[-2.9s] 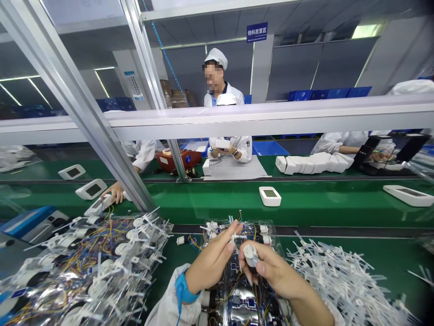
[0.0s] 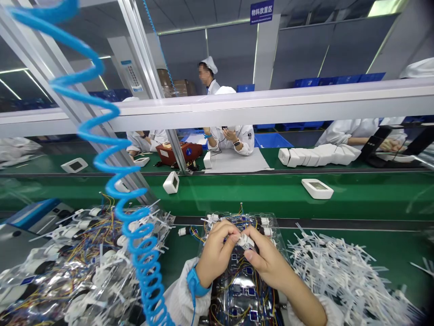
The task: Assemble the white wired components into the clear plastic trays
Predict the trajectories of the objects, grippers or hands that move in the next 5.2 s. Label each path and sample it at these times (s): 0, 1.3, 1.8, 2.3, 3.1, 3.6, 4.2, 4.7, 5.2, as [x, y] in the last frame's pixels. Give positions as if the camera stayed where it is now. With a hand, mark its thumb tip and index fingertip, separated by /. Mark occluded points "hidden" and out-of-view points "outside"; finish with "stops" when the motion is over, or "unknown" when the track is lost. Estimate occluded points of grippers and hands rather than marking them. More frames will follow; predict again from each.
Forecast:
white cross-shaped tube connector: [241, 239] [242, 241] [243, 243] [242, 242] [241, 242] [227, 221] [226, 226] [231, 231] [233, 229]
left hand: [238, 233]/[239, 240] [241, 238]/[242, 239] [240, 238]/[242, 241] [243, 239]/[243, 241] [242, 237]/[243, 242] [224, 218]/[218, 204] [224, 229]/[228, 230] [236, 240]/[240, 242] [234, 237]/[237, 238]
right hand: [244, 250]/[242, 246] [246, 250]/[244, 249] [244, 251]/[244, 251] [244, 249]/[244, 249] [243, 252]/[242, 250] [241, 245]/[239, 240] [238, 245]/[235, 236] stops

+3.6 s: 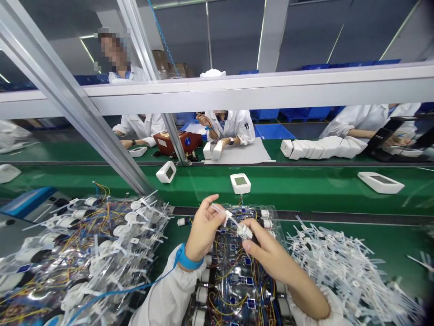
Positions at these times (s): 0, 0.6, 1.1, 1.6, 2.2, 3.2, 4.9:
white cross-shaped tube connector: [227, 215] [225, 219] [231, 224] [233, 222] [234, 224] hidden hidden
left hand: [224, 211]/[218, 197] [224, 222]/[228, 224] [237, 233]/[240, 236] [234, 231]/[237, 232] [235, 233]/[238, 233] [241, 235]/[240, 237] [242, 231]/[240, 228]

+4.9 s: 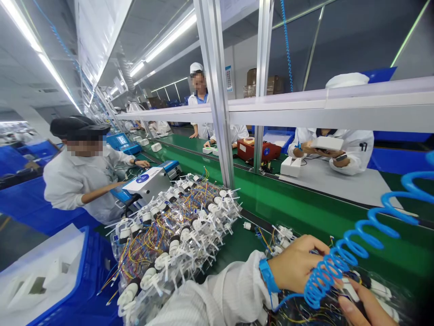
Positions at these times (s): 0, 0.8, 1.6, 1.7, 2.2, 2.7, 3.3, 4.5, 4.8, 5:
white and black wired pump: hidden [341, 283] [327, 279] [317, 278] [281, 263] [280, 265] [278, 268] [294, 255] [321, 264] [330, 270]
white cross-shaped tube connector: hidden hidden [301, 263] [292, 263] [269, 253] [263, 255] [265, 261] [277, 269] hidden hidden
left hand: [341, 287]/[336, 282] [343, 285]/[343, 288] [274, 262]/[282, 252] [277, 262]/[284, 252] [270, 246]/[279, 242] [269, 243]/[266, 237] [261, 243]/[266, 237] [298, 285]/[299, 288] [303, 278]/[314, 275] [307, 272]/[320, 273]

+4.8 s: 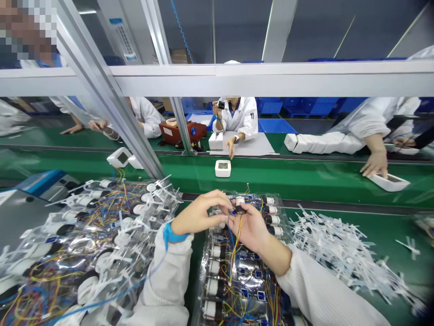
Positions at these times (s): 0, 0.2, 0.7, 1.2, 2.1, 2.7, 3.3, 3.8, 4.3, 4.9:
white and black wired pump: [240, 206] [245, 206] [245, 211] [246, 212] hidden hidden hidden [258, 206] [255, 202] [233, 213]
small blue wired valve: [233, 213] [237, 213] [234, 213] [234, 220] [238, 220] hidden hidden hidden hidden [239, 224]
left hand: [229, 223]/[235, 216] [234, 216]/[240, 211] [233, 216]/[239, 213] [233, 225]/[235, 217] [236, 220]/[241, 215] [238, 224]/[243, 218] [239, 226]/[243, 216] [247, 219]/[246, 213] [255, 230]/[251, 231] [244, 216]/[246, 208]
right hand: [237, 203]/[234, 201] [244, 204]/[240, 200] [242, 209]/[240, 208] [248, 209]/[244, 209] [238, 215]/[240, 218] [234, 228]/[235, 222] [241, 213]/[235, 223] [255, 200]/[247, 207] [261, 193]/[247, 198] [238, 206]/[234, 221]

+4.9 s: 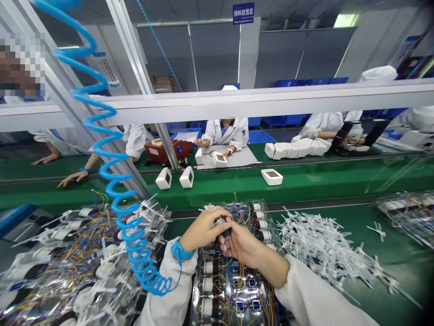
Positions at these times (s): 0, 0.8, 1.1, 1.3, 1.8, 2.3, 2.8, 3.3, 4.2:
white and black wired pump: [221, 223] [214, 237] [214, 237] [214, 237] [214, 237] [214, 237] hidden hidden hidden
white and black wired pump: hidden hidden hidden hidden hidden hidden [269, 208] [250, 211] [244, 238]
white cross-shaped tube connector: hidden hidden hidden hidden [294, 217] [311, 212] [257, 225] [239, 224] hidden
left hand: [229, 224]/[231, 215] [198, 207]/[200, 197] [204, 213]/[207, 206] [204, 214]/[207, 208] [205, 216]/[209, 211] [206, 219]/[209, 212] [243, 234]/[243, 215] [240, 228]/[243, 221] [240, 228]/[244, 228]
right hand: [224, 215]/[222, 231] [291, 203]/[290, 208] [295, 215]/[300, 218] [294, 216]/[300, 220] [290, 215]/[294, 220] [308, 211]/[312, 218] [276, 204]/[259, 212] [257, 204]/[245, 213] [248, 254]/[235, 235]

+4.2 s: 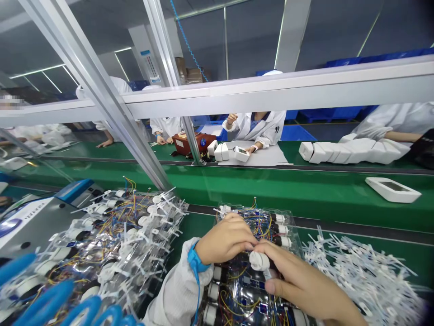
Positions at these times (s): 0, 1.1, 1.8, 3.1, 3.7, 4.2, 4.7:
white and black wired pump: [260, 262] [262, 239] [261, 240] [261, 245] [262, 250] [263, 242] [263, 234]
white cross-shaped tube connector: hidden [248, 231] [248, 232] [252, 237] [251, 243] [248, 226] [245, 212]
left hand: [255, 249]/[260, 248] [250, 231]/[251, 232] [252, 231]/[252, 233] [253, 237]/[255, 244] [253, 237]/[255, 244] [249, 251]/[264, 251] [237, 214]/[231, 197]
right hand: [262, 285]/[248, 253] [260, 250]/[251, 233] [256, 253]/[248, 226] [254, 256]/[253, 249] [256, 260]/[251, 248] [250, 254]/[248, 242] [262, 242]/[252, 232]

